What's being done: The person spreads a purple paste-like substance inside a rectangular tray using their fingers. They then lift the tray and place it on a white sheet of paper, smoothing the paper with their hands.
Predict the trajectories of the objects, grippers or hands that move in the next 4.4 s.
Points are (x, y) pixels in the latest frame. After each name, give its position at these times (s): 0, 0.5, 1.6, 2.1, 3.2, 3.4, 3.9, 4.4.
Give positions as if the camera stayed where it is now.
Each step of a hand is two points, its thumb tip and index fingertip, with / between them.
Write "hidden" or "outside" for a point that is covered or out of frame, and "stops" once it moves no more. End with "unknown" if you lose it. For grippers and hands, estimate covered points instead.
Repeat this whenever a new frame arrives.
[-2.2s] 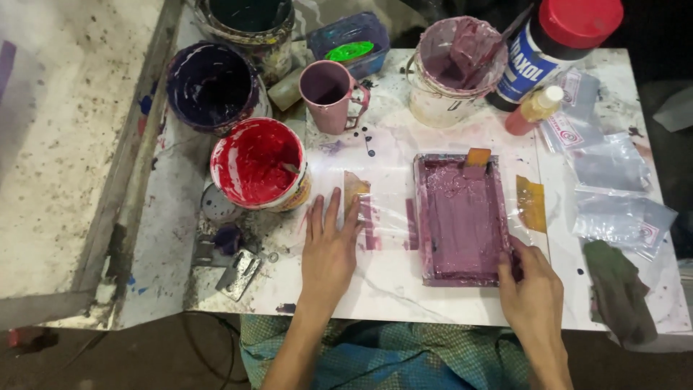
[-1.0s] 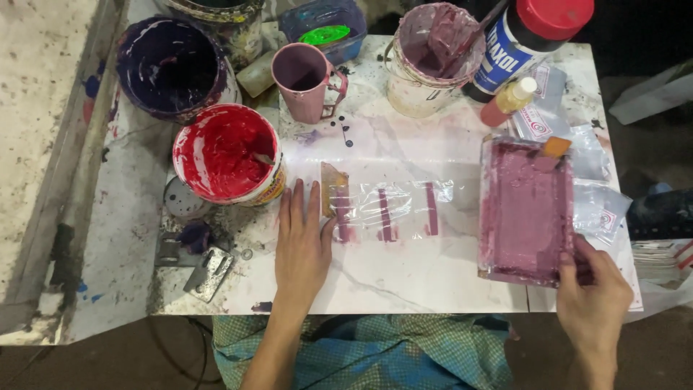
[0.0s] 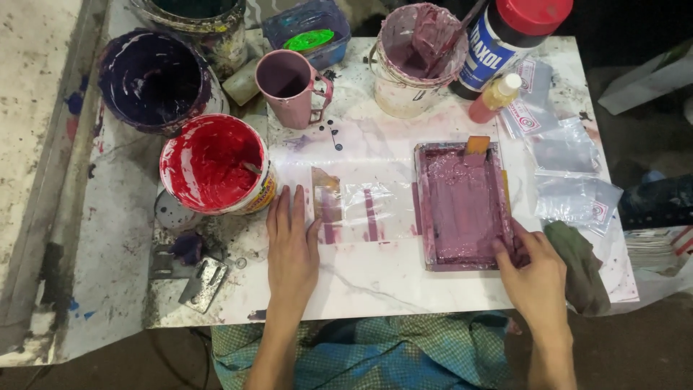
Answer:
small squeegee with orange handle: (476, 149) (476, 149) (482, 228) (484, 242) (478, 239) (478, 182) (471, 186) (503, 217)
left hand: (316, 221)/(302, 189) (429, 267)/(435, 234) (479, 266)/(433, 217) (485, 269)/(434, 217) stops
right hand: (497, 244)/(511, 218) (494, 163)/(496, 130) (489, 240)/(475, 230) (489, 255)/(480, 239) (480, 254)/(467, 237) (477, 189)/(470, 178) (475, 197)/(465, 182) (504, 232)/(497, 214)

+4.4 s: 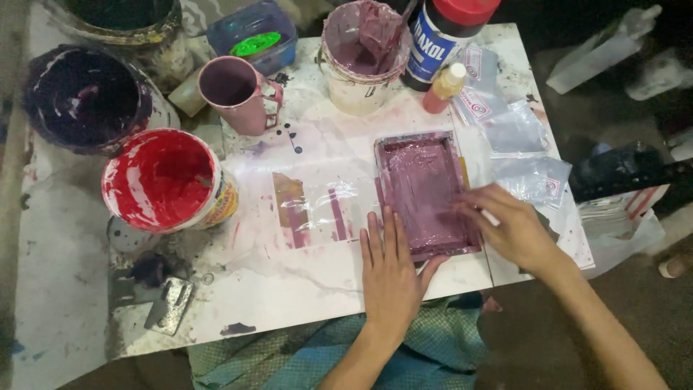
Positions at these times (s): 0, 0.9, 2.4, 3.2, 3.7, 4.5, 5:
pink ink-covered rectangular screen tray: (426, 195) (428, 195) (423, 198) (436, 124) (356, 51) stops
small squeegee with orange handle: (461, 205) (429, 164) outside stops
left hand: (449, 259)/(396, 213) (449, 258)/(397, 211) (279, 232)/(281, 203) (280, 235)/(283, 206) (283, 232)/(278, 201) (266, 213)/(267, 205) (272, 224)/(256, 201)
right hand: (463, 219)/(455, 202) (436, 170)/(431, 158) (465, 230)/(471, 212) (496, 148)/(498, 134) (410, 67)/(410, 66) (439, 206)/(440, 197) (443, 206)/(450, 195)

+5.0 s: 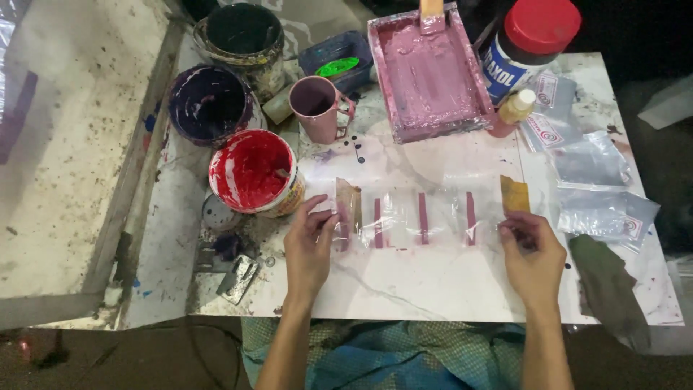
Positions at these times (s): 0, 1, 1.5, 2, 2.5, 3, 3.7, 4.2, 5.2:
blank clear plastic sheet: hidden hidden hidden (602, 211) (545, 214) (431, 252) (420, 237) (420, 240) (311, 295)
dark green cloth rag: (610, 287) (610, 287) (610, 287) (610, 287) (610, 287) (610, 287) (458, 325) (522, 289) (428, 260)
right hand: (502, 227)/(511, 217) (518, 229)/(511, 214) (514, 225)/(508, 214) (575, 190)/(591, 174) (519, 239)/(529, 244) (492, 279)/(500, 262) (460, 334)/(458, 329) (513, 300)/(521, 306) (384, 274)/(407, 228)

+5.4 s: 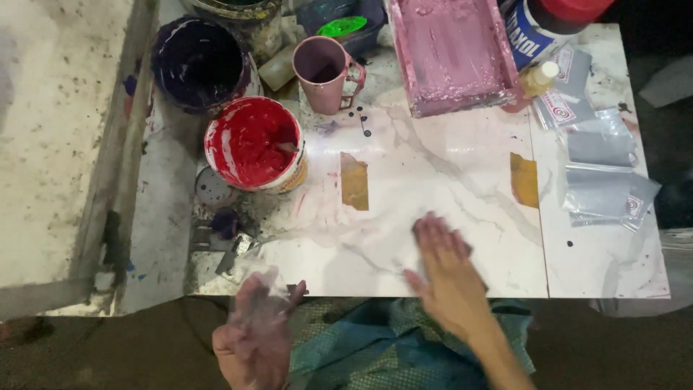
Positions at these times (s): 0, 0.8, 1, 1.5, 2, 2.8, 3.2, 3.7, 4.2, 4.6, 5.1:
blank clear plastic sheet: (265, 284) (293, 301) (309, 309) (312, 303) (323, 302) (347, 300) (348, 301) (357, 296) (367, 292) (371, 296) (378, 286)
dark green cloth rag: (444, 249) (484, 229) (377, 258) (379, 201) (464, 179) (480, 220) (498, 165) (495, 151) (500, 153) (503, 188) (479, 206)
left hand: (251, 343)/(249, 340) (274, 343)/(280, 340) (280, 353)/(294, 348) (284, 334)/(288, 328) (286, 320)/(298, 300) (318, 322)/(324, 307) (320, 325)/(322, 322) (326, 319)/(332, 311) (339, 319)/(343, 309) (341, 317)/(348, 314) (353, 312)/(355, 301)
right hand: (404, 271)/(416, 223) (419, 224)/(457, 187) (317, 277)/(333, 221) (315, 224)/(334, 170) (400, 183)/(428, 143) (424, 234)/(442, 185) (437, 174)/(465, 129) (442, 160)/(464, 120) (444, 162)/(468, 122) (449, 200)/(464, 157) (427, 228)/(434, 181)

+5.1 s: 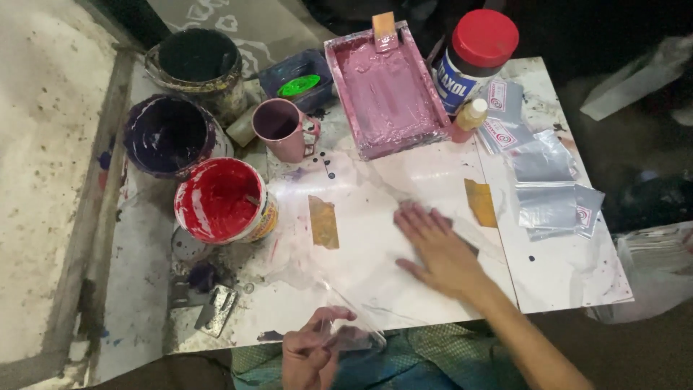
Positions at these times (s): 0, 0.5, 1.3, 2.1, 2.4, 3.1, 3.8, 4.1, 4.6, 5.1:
blank clear plastic sheet: (349, 319) (345, 325) (312, 331) (380, 308) (381, 278) (393, 274) (395, 223) (394, 214) (398, 218) (402, 216)
dark green cloth rag: (439, 231) (431, 285) (568, 259) (573, 272) stops
left hand: (326, 348)/(327, 337) (312, 348)/(319, 338) (281, 327)/(301, 317) (366, 327)/(374, 319) (329, 275)/(342, 270) (338, 262)/(342, 236) (327, 211)/(322, 194) (323, 212)/(315, 191) (327, 217)/(328, 209) (334, 237)/(341, 238)
right hand: (395, 256)/(396, 211) (388, 308)/(392, 257) (558, 282)/(559, 259) (440, 273)/(421, 239) (419, 261)/(432, 206) (438, 273)/(433, 248) (458, 209)/(456, 185) (461, 203)/(462, 188) (461, 202)/(464, 200) (474, 218)/(472, 218)

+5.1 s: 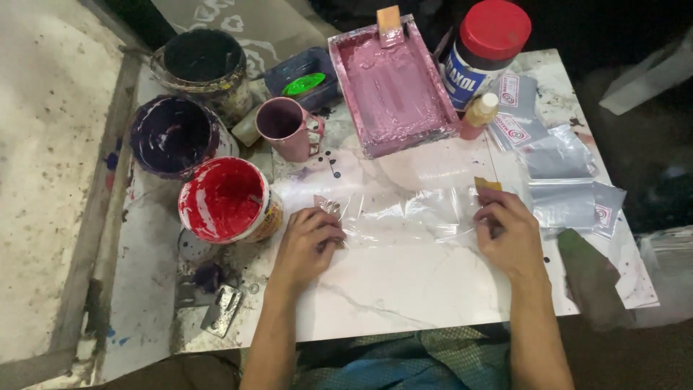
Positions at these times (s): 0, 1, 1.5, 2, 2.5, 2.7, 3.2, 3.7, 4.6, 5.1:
left hand: (336, 238)/(342, 239) (340, 230)/(338, 208) (339, 227)/(336, 206) (337, 228)/(335, 206) (337, 229)/(334, 208) (337, 230)/(334, 207) (335, 226)/(337, 209) (331, 224)/(336, 205) (335, 230)/(335, 210) (329, 228)/(330, 211)
right hand: (482, 218)/(479, 218) (451, 221)/(462, 179) (423, 210)/(424, 168) (426, 223)/(431, 176) (454, 235)/(464, 191) (457, 237)/(469, 191) (544, 222)/(552, 220) (544, 218)/(554, 202) (478, 232)/(485, 208) (484, 185)/(491, 165)

